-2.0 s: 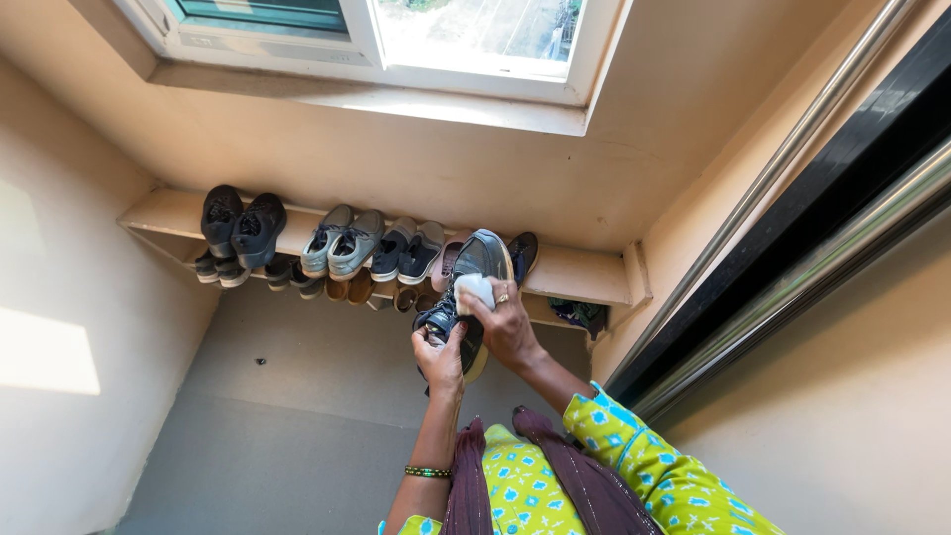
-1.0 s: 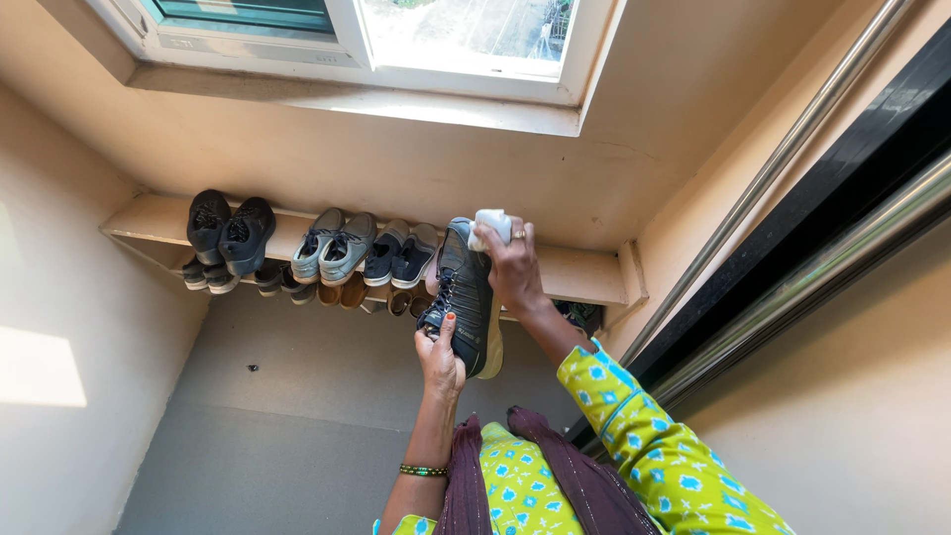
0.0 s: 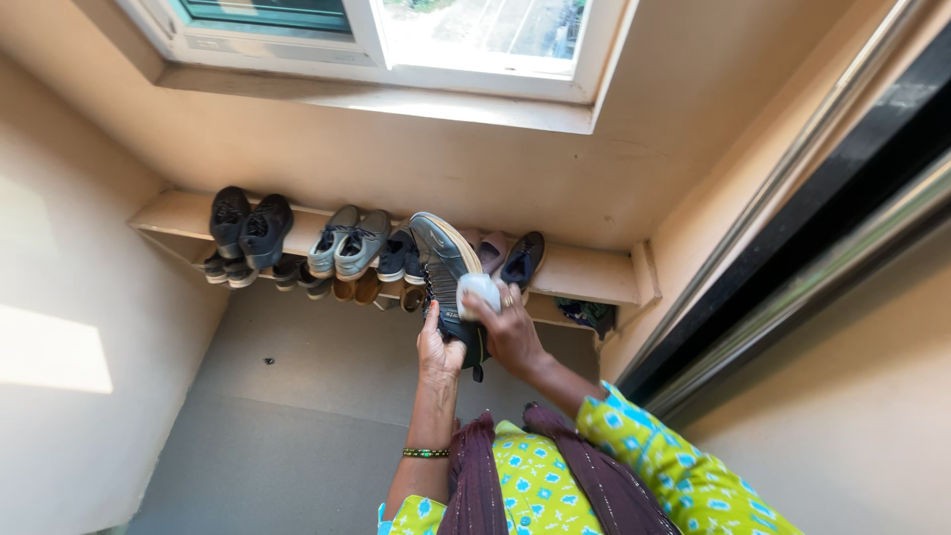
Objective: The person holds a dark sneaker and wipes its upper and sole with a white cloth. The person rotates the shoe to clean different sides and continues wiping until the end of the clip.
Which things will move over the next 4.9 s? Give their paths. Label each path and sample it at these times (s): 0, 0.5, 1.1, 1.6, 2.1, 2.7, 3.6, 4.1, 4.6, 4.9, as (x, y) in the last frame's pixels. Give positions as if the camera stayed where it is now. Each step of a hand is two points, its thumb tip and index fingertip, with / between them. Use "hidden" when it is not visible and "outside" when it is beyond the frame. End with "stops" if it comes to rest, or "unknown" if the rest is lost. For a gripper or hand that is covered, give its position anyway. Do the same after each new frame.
dark blue sneaker with cream sole: (450, 287) (441, 283) (452, 289) (461, 283) (485, 282) (488, 292) (483, 305) (469, 281) (454, 279) (464, 277)
white cloth: (477, 293) (461, 289) (500, 344) (487, 306) (489, 287) (499, 272) (514, 282) (498, 278) (471, 255) (478, 285)
left hand: (433, 302)/(441, 296) (427, 305)/(439, 296) (428, 304)/(435, 295) (431, 313)/(435, 308) (475, 314)/(451, 313) (485, 315)/(455, 314) (478, 327)/(458, 330) (471, 306)/(444, 307) (459, 301)/(427, 298) (464, 303)/(434, 300)
right hand: (494, 320)/(467, 297) (473, 316)/(448, 294) (515, 365)/(487, 345) (489, 330)/(474, 307) (486, 314)/(473, 289) (502, 304)/(485, 279) (508, 311)/(507, 279) (502, 297)/(490, 272) (474, 278)/(463, 251) (483, 307)/(467, 281)

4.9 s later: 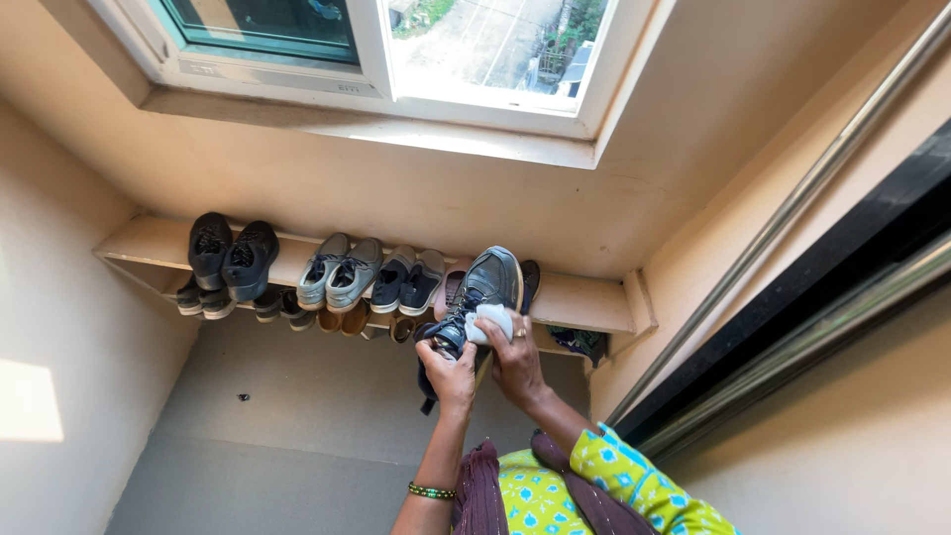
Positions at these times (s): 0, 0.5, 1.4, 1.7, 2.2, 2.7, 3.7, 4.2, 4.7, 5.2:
dark blue sneaker with cream sole: (471, 312) (456, 333) (501, 348) (446, 345) (464, 339) (457, 341) (447, 345) (460, 335) (465, 341) (449, 332)
white cloth: (490, 322) (497, 286) (426, 329) (481, 306) (446, 332) (515, 279) (499, 294) (480, 294) (493, 266) (470, 362)
left hand: (470, 340)/(439, 335) (485, 355)/(453, 340) (516, 388)/(510, 375) (481, 377)/(463, 362) (484, 374)/(464, 360) (481, 374)/(461, 365) (455, 367)/(428, 358) (464, 361)/(434, 362) (455, 358)/(425, 359) (436, 357)/(413, 360)
right hand: (494, 346)/(480, 319) (506, 311)/(485, 283) (462, 345)/(418, 344) (507, 330)/(468, 319) (477, 352)/(436, 339) (535, 310)/(499, 285) (524, 313)/(488, 299) (482, 322)/(466, 293) (495, 285)/(488, 259) (474, 381)/(462, 357)

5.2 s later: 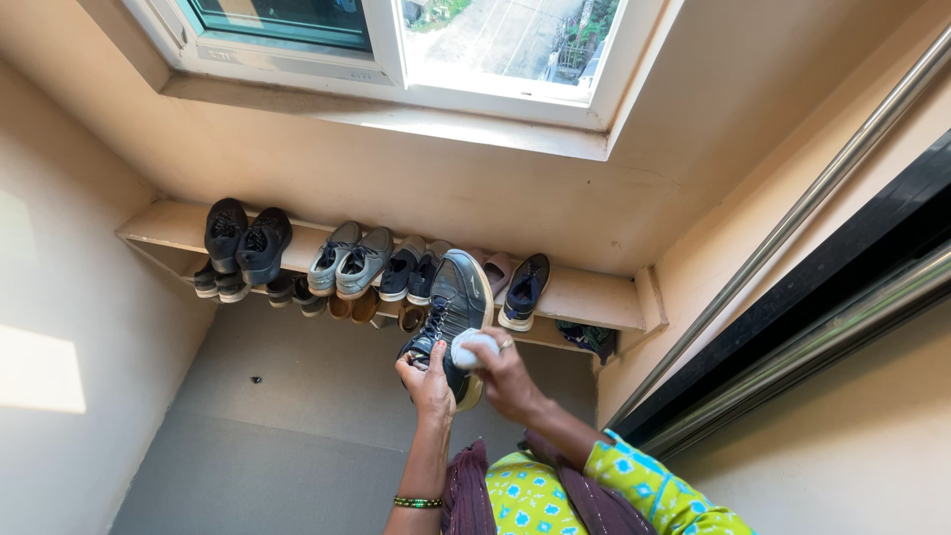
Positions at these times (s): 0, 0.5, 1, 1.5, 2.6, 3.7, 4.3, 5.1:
dark blue sneaker with cream sole: (453, 318) (446, 319) (447, 315) (433, 319) (421, 315) (441, 304) (445, 312) (447, 314)
white cloth: (473, 348) (465, 315) (472, 301) (470, 357) (471, 312) (453, 308) (473, 264) (489, 268)
left hand: (440, 342)/(417, 345) (432, 340)/(429, 339) (425, 334)/(431, 330) (412, 339)/(422, 331) (400, 338)/(410, 325) (434, 334)/(419, 338) stops
right hand: (477, 367)/(465, 343) (474, 339)/(458, 313) (478, 320)/(469, 289) (488, 380)/(458, 360) (484, 336)/(460, 320) (464, 334)/(437, 311) (485, 290)/(465, 266) (491, 298)/(475, 274)

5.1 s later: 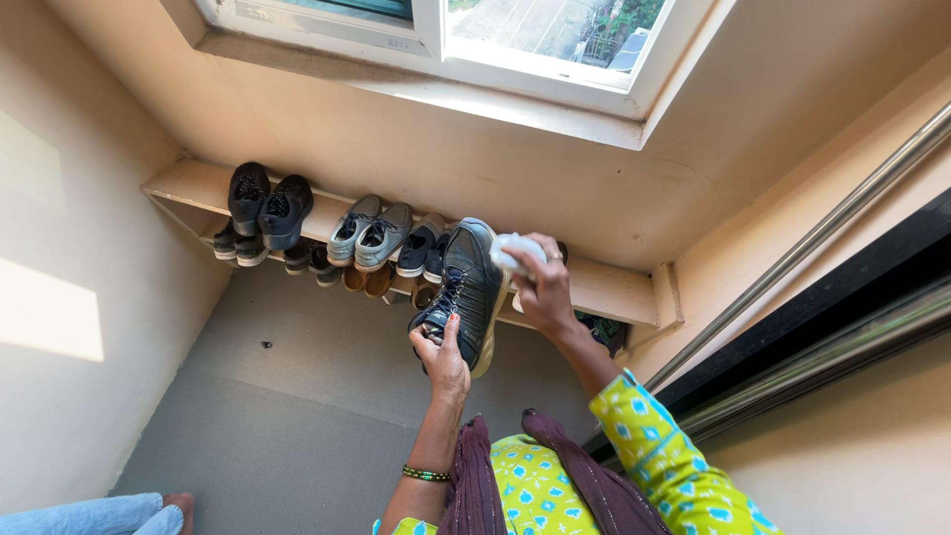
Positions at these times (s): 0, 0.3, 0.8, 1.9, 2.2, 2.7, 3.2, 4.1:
dark blue sneaker with cream sole: (467, 294) (464, 296) (474, 297) (487, 300) (477, 302) (472, 295) (481, 297) (453, 290)
white cloth: (516, 251) (491, 293) (518, 243) (487, 306) (519, 282) (486, 322) (514, 245) (488, 290)
left hand: (450, 317)/(432, 318) (449, 318)/(433, 321) (469, 319)/(442, 320) (487, 326)/(458, 321) (471, 319)/(442, 318) (455, 315)/(434, 316) (462, 313)/(444, 310) (428, 310)/(437, 302)
right hand: (515, 282)/(502, 255) (497, 316)/(478, 291) (520, 271)/(506, 243) (493, 333)/(475, 306) (527, 303)/(510, 275) (495, 356)/(473, 324) (523, 272)/(504, 246) (491, 319)/(478, 292)

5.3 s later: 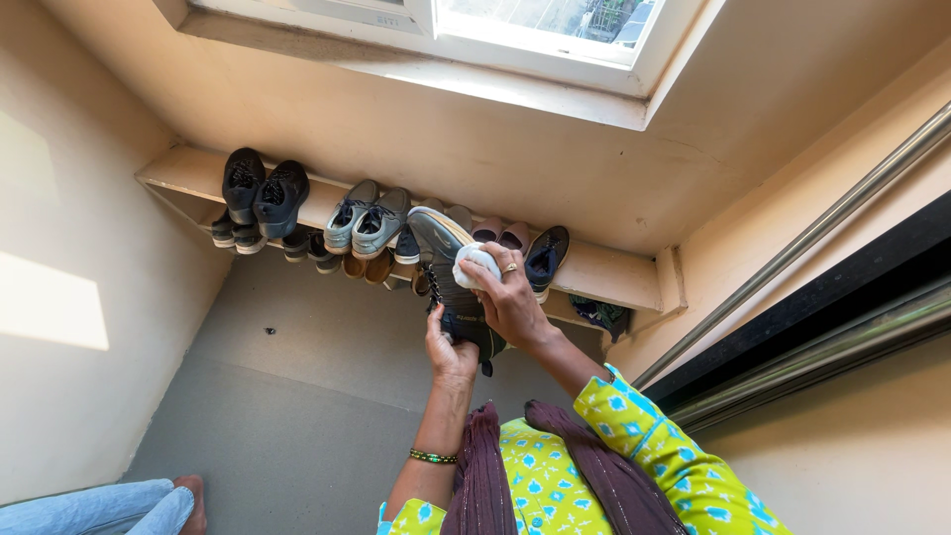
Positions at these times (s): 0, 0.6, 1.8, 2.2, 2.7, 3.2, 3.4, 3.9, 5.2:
dark blue sneaker with cream sole: (455, 282) (464, 286) (475, 294) (485, 299) (481, 303) (492, 311) (505, 314) (488, 312) (476, 306)
white cloth: (475, 265) (507, 306) (506, 318) (540, 252) (515, 297) (492, 294) (452, 298) (532, 279) (536, 279)
left hand: (438, 306)/(449, 298) (447, 307)/(432, 307) (466, 313)/(439, 312) (489, 321)/(455, 316) (487, 323)/(456, 317) (513, 348)/(509, 335) (516, 349)/(519, 331) (510, 349)/(509, 338) (492, 344)/(486, 330)
right hand: (485, 290)/(464, 267) (521, 329)/(494, 307) (516, 342)/(493, 320) (543, 276)/(529, 251) (526, 319)/(506, 291) (506, 306)/(476, 296) (485, 312)/(447, 305) (552, 290)/(522, 278) (561, 291)/(527, 281)

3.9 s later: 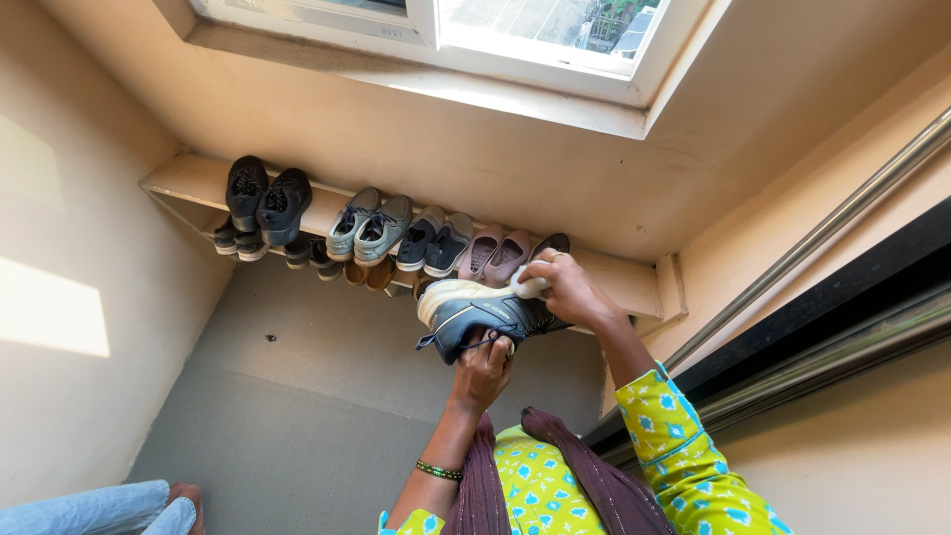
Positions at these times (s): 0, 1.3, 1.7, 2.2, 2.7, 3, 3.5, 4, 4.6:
dark blue sneaker with cream sole: (486, 314) (474, 308) (474, 310) (476, 307) (478, 307) (482, 307) (480, 309) (468, 297) (472, 301)
white cloth: (529, 281) (533, 281) (493, 290) (549, 272) (502, 283) (545, 257) (519, 255) (489, 316) (493, 266)
left hand: (508, 351)/(507, 340) (490, 346)/(484, 332) (494, 339)/(483, 326) (481, 332)/(462, 325) (485, 327)/(454, 323) (480, 327)/(450, 323) (475, 322)/(443, 324) (456, 319)/(434, 324) (462, 315)/(442, 320)
right hand: (549, 291)/(520, 280) (558, 292)/(524, 283) (520, 304)/(485, 291) (566, 285)/(539, 269) (517, 310)/(493, 290) (560, 278)/(534, 256) (528, 279)/(506, 250) (497, 346)/(478, 316) (487, 294)/(484, 264)

